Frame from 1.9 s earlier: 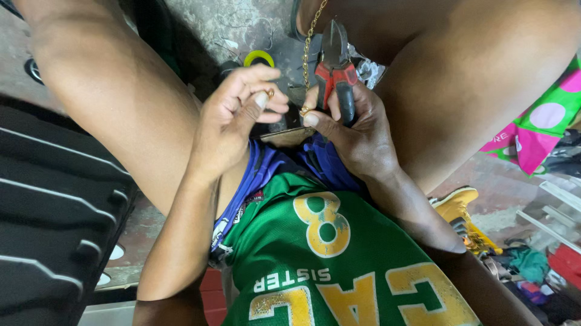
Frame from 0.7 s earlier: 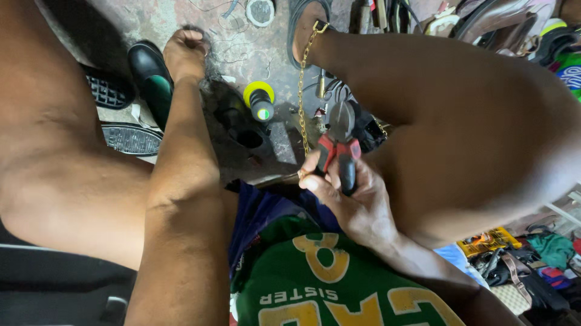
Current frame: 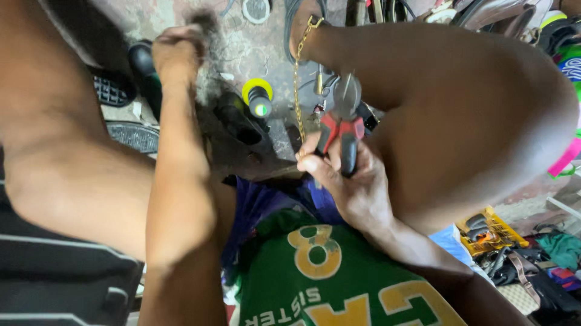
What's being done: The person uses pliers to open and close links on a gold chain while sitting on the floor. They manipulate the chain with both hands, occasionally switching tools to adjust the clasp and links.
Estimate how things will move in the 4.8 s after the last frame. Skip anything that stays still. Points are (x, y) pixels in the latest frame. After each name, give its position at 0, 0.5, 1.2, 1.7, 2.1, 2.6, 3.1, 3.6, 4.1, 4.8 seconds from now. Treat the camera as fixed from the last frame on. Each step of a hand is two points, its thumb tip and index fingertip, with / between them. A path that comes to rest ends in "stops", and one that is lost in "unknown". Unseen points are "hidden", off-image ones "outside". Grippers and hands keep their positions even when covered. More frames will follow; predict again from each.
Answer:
red and black pliers: (343, 125) (324, 142) (300, 153) (298, 160) (301, 167) (294, 170) (298, 160) (288, 179) (292, 174) (299, 170)
long gold chain with clasps: (295, 91) (294, 114) (276, 127) (274, 135) (272, 131) (274, 124) (270, 132) (274, 134) (274, 132) (279, 118)
short gold chain piece: (200, 59) (182, 79) stops
left hand: (190, 39)/(195, 26) (285, 182)/(278, 166) (269, 175)/(260, 166) (262, 179)/(265, 168) (260, 178)/(261, 167) (262, 176)/(260, 167) (256, 176)/(251, 173) (266, 179)/(265, 170) (271, 185)/(264, 181) (263, 176)/(267, 176)
right hand: (308, 166)/(340, 175) (292, 183)/(301, 169) (282, 183)/(286, 173) (285, 185)/(280, 174) (286, 183)/(283, 175) (278, 192)/(280, 180) (281, 186)/(279, 173) (282, 185)/(282, 178) stops

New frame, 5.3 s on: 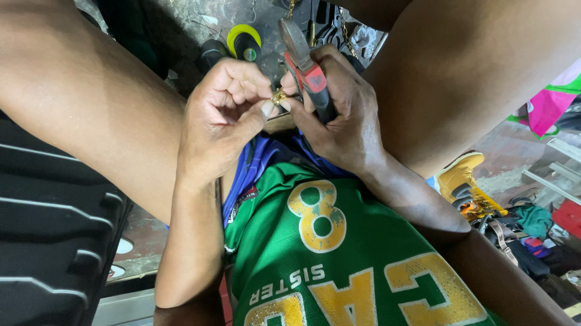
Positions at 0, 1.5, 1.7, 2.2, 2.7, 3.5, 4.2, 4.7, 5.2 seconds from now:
red and black pliers: (307, 74) (314, 71) (313, 71) (315, 65) (327, 42) (321, 39) (329, 44) (332, 43) (325, 45)
long gold chain with clasps: (291, 11) (291, 49) (287, 48) (285, 41) (287, 36) (285, 29) (285, 27) (288, 24) (284, 23)
left hand: (271, 106)/(263, 91) (274, 92)/(264, 82) (282, 106)/(274, 74) (267, 107)/(260, 73) (271, 96)/(262, 71) (265, 93)/(247, 78) (265, 94)/(256, 74) (260, 91)/(250, 71) (254, 90)/(241, 67)
right hand: (289, 102)/(293, 81) (293, 97)/(301, 75) (293, 99)/(298, 78) (294, 96)/(301, 79) (295, 96)/(327, 94) (286, 103)/(296, 71) (295, 91)/(327, 97) (295, 84)/(310, 76) (295, 91)/(308, 83)

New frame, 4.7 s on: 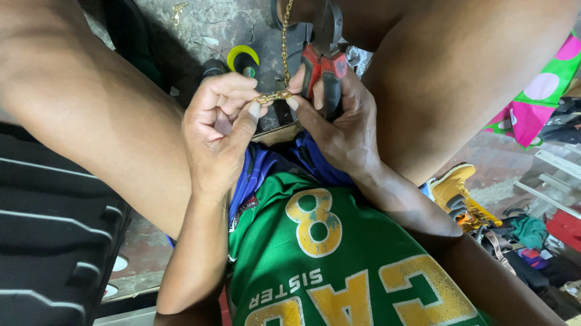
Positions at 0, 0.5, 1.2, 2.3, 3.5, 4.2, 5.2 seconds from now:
red and black pliers: (324, 62) (318, 63) (303, 77) (321, 60) (321, 75) (327, 76) (331, 108)
long gold chain with clasps: (284, 45) (280, 45) (286, 40) (289, 50) (288, 49) (288, 47) (301, 52)
left hand: (259, 105)/(250, 88) (253, 105)/(242, 85) (256, 105)/(248, 85) (260, 102)/(258, 83) (274, 110)/(273, 96) (272, 111)/(262, 99) (280, 120)/(257, 113)
right hand: (291, 99)/(305, 91) (292, 105)/(303, 98) (281, 114)/(285, 98) (288, 110)/(324, 110) (298, 113)/(323, 119) (293, 112)/(327, 119) (298, 118)/(308, 107)

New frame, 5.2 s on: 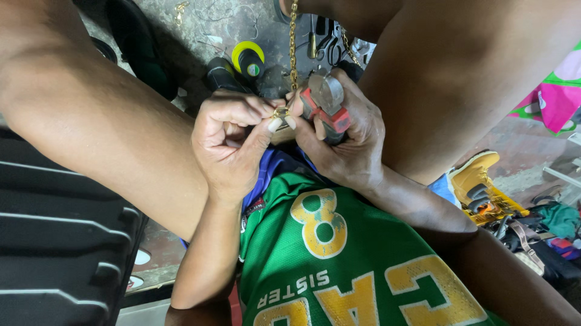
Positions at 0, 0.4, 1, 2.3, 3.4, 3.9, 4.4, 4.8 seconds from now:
red and black pliers: (325, 109) (325, 118) (322, 107) (298, 78) (301, 71) (298, 72) (295, 73) (301, 63)
long gold chain with clasps: (292, 51) (297, 52) (294, 51) (275, 47) (279, 46) (279, 44) (273, 85) (281, 47)
left hand: (274, 121)/(250, 116) (276, 125)/(254, 125) (273, 116)/(251, 113) (256, 116)/(242, 105) (243, 110)/(231, 93) (256, 112)/(243, 93) (261, 114)/(247, 102) (267, 113)/(255, 100)
right hand: (293, 120)/(301, 108) (296, 122)/(307, 114) (292, 122)/(303, 115) (275, 118)/(278, 100) (281, 106)/(280, 91) (276, 106)/(277, 94) (274, 109)/(281, 106) (280, 106)/(293, 103)

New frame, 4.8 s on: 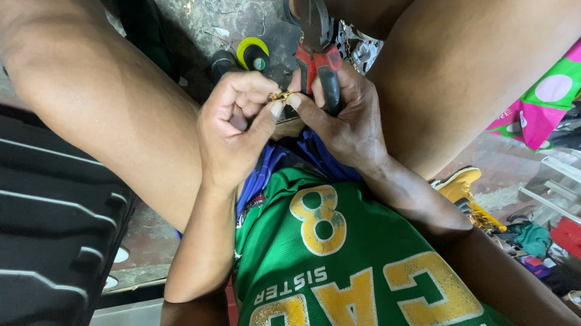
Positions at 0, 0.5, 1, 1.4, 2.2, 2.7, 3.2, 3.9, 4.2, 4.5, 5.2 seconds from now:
red and black pliers: (318, 57) (317, 50) (326, 54) (325, 56) (302, 82) (302, 78) (314, 65) (324, 60) (343, 72) (314, 82) (324, 74)
long gold chain with clasps: (300, 40) (292, 94) (307, 36) (305, 40) (303, 32) (304, 30) (285, 100) (292, 46) (283, 52) (282, 55) (287, 56)
left hand: (281, 104)/(271, 90) (282, 95)/(278, 88) (286, 102)/(276, 97) (279, 100)/(275, 89) (270, 109)/(266, 105) (268, 110)/(266, 107) (276, 111)/(273, 100) (277, 103)/(266, 90) (278, 106)/(265, 92) (281, 105)/(268, 91) (288, 99)/(288, 88)
right hand: (294, 98)/(307, 96) (294, 104)/(325, 103) (299, 100)/(330, 108) (294, 100)/(332, 113) (286, 115)/(292, 94) (288, 113)/(290, 93) (293, 105)/(312, 106) (295, 98)/(298, 82) (308, 117)/(324, 97) (290, 110)/(299, 94) (298, 102)/(305, 90)

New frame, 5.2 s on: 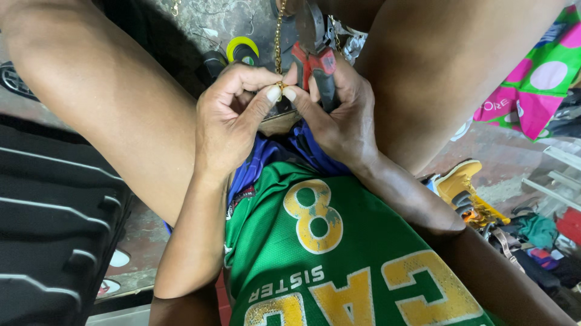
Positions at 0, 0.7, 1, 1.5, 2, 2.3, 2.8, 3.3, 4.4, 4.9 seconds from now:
red and black pliers: (314, 62) (320, 106) (318, 125) (311, 124) (308, 126) (308, 127) (307, 128) (310, 128) (310, 127) (313, 125)
long gold chain with clasps: (277, 43) (267, 39) (265, 39) (260, 49) (260, 55) (260, 55) (259, 58) (258, 59) (260, 58) (264, 52)
left hand: (278, 88)/(279, 78) (270, 88)/(263, 82) (273, 89)/(265, 75) (270, 101)/(267, 85) (268, 108)/(272, 90) (267, 108)/(271, 90) (267, 107)/(268, 96) (265, 108)/(269, 96) (267, 108)/(269, 96) (271, 108)/(270, 102)
right hand: (288, 91)/(295, 79) (324, 138)/(309, 112) (326, 155)/(328, 138) (320, 152)/(325, 125) (323, 154)/(322, 129) (320, 152)/(321, 128) (323, 155)/(322, 128) (324, 155)/(326, 132) (317, 148)/(326, 129) (320, 148)/(325, 136)

